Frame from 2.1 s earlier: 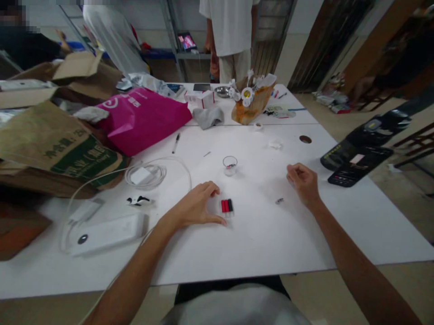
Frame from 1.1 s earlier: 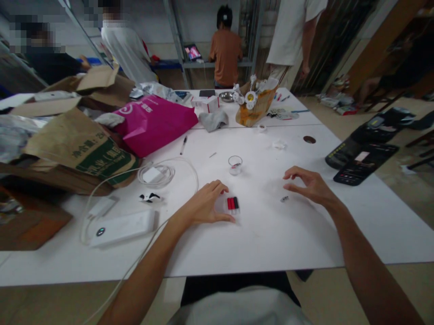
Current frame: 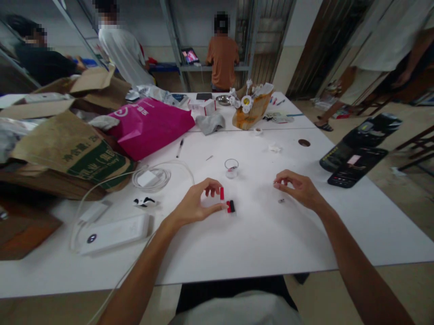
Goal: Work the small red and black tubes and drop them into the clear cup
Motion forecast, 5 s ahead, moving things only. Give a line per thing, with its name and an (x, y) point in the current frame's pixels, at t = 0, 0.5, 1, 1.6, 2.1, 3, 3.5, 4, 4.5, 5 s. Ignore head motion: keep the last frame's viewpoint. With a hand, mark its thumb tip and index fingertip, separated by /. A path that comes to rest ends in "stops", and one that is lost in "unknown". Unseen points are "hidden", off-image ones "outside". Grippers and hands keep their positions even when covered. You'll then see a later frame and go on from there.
small red tube: (222, 193) (217, 175) (226, 181) (231, 185) (232, 187) (231, 188) (233, 191) (231, 188) (232, 190) (235, 182)
small metal tip: (275, 183) (244, 171) (241, 180) (239, 183) (239, 185) hidden hidden hidden hidden hidden
left hand: (227, 207)/(221, 190) (219, 184)/(220, 175) (224, 186)/(226, 177) (227, 188)/(230, 183) (228, 190)/(232, 185) (227, 193)/(231, 184) (229, 194)/(232, 187) (227, 191)/(229, 184) (229, 193)/(231, 187) (226, 190)/(227, 179)
right hand: (274, 186)/(276, 185) (245, 176)/(246, 171) (243, 183)/(244, 179) (240, 186)/(240, 183) (239, 189)/(238, 185) (238, 188)/(239, 189) (239, 186)/(241, 199) (237, 191)/(238, 191) (239, 188)/(241, 197) (241, 183)/(241, 183)

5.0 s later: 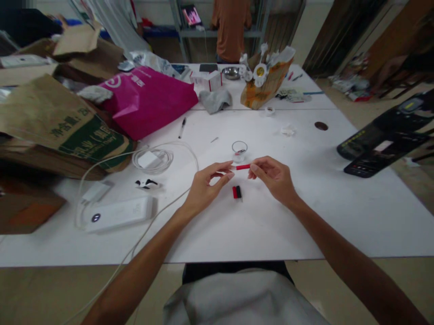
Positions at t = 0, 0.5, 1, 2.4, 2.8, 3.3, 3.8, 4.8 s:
small red tube: (243, 167) (242, 148) (239, 153) hidden hidden hidden hidden hidden
small red tube: (235, 192) (235, 192) (235, 192) (235, 190) (234, 186) (236, 174) (234, 168) (238, 172)
small metal tip: hidden hidden hidden hidden (252, 164) (243, 174) (244, 172) hidden
left hand: (234, 175)/(234, 163) (229, 172)/(229, 168) (232, 176)/(233, 171) (238, 204)/(234, 187) (235, 199)/(232, 182) (239, 185)/(239, 170) (237, 176)/(239, 171) (235, 174)/(238, 171)
right hand: (251, 168)/(251, 168) (247, 146)/(243, 145) (248, 152)/(242, 152) (281, 181)/(281, 181) (252, 166)/(253, 166) (245, 175)/(244, 172) (249, 174)/(251, 171) (247, 175)/(246, 170)

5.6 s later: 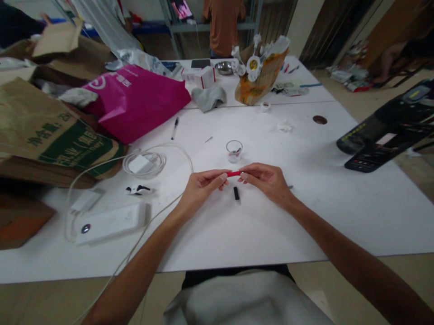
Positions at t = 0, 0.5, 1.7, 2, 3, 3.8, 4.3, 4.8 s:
small red tube: (233, 174) (233, 175) (233, 174) (233, 174) (234, 175) (237, 174) (246, 146) (235, 151)
left hand: (229, 176)/(232, 173) (229, 175)/(232, 173) (229, 177)/(231, 170) (228, 176)/(231, 170) (229, 177)/(232, 172) (232, 182)/(234, 174) (246, 217)/(237, 185) (241, 210)/(234, 188)
right hand: (242, 178)/(240, 171) (241, 179)/(238, 173) (241, 177)/(238, 171) (240, 178)/(243, 177) (241, 178)/(243, 179) (245, 171)/(246, 177) (256, 146)/(252, 143) (241, 148)/(237, 149)

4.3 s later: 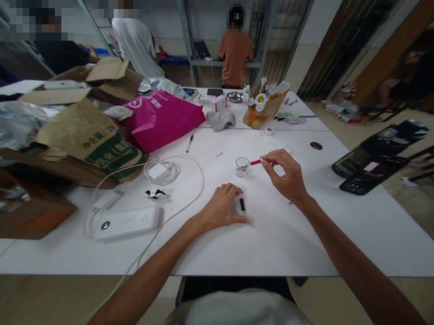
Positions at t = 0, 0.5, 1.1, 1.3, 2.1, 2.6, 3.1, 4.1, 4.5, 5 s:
small red tube: (255, 162) (244, 166) hidden hidden hidden hidden hidden hidden hidden hidden
small black tube: (242, 205) (242, 205) (240, 195) (237, 185) (228, 176) (235, 174) (243, 180) (244, 184) (245, 186) (246, 187)
small metal tip: (290, 202) (290, 202) (290, 202) (290, 202) (290, 201) (274, 185) (259, 176) (256, 183) (254, 184) hidden
left hand: (251, 226)/(243, 196) (247, 219)/(241, 199) (246, 210)/(240, 192) (244, 197)/(237, 181) (236, 187)/(228, 173) (241, 183)/(239, 176) (246, 189)/(245, 185) (246, 190)/(246, 186) (247, 191)/(248, 187) (247, 192)/(249, 188)
right hand: (263, 163)/(260, 161) (249, 164)/(246, 164) (278, 188)/(280, 179) (287, 203)/(291, 196) (290, 203)/(292, 202) (274, 184)/(278, 185) (259, 177)/(261, 180) (256, 183)/(256, 181) (256, 185)/(253, 183) (254, 188)/(252, 187)

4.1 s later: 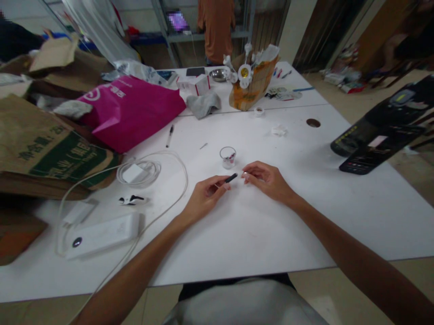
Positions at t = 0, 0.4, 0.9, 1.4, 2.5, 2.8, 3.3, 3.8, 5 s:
right hand: (243, 177)/(244, 173) (242, 179)/(241, 176) (241, 183)/(239, 181) (240, 184)/(239, 182) (242, 181)/(245, 189) (241, 181)/(243, 188) (240, 184)/(242, 187) (240, 184)/(241, 186) (241, 183)/(240, 179)

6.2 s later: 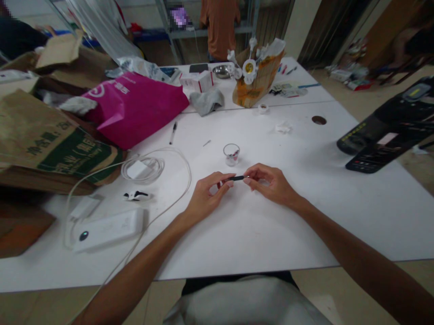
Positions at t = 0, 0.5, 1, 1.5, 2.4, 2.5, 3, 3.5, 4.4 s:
small black tube: (237, 178) (238, 177) (237, 178) (238, 177) (239, 177) (239, 178) (239, 177) (242, 158) (233, 153)
left hand: (234, 183)/(238, 177) (234, 183)/(237, 176) (234, 184)/(237, 176) (233, 182)/(236, 177) (233, 183)/(235, 179) (234, 183)/(235, 179) (233, 183)/(236, 178) (228, 177)/(230, 174) (220, 172)/(222, 169)
right hand: (244, 182)/(245, 179) (245, 180)/(245, 178) (245, 178)/(247, 183) (246, 178)/(247, 180) (247, 177)/(249, 184) (247, 177)/(251, 186) (247, 175)/(249, 183) (251, 158)/(251, 158) (241, 152)/(241, 151)

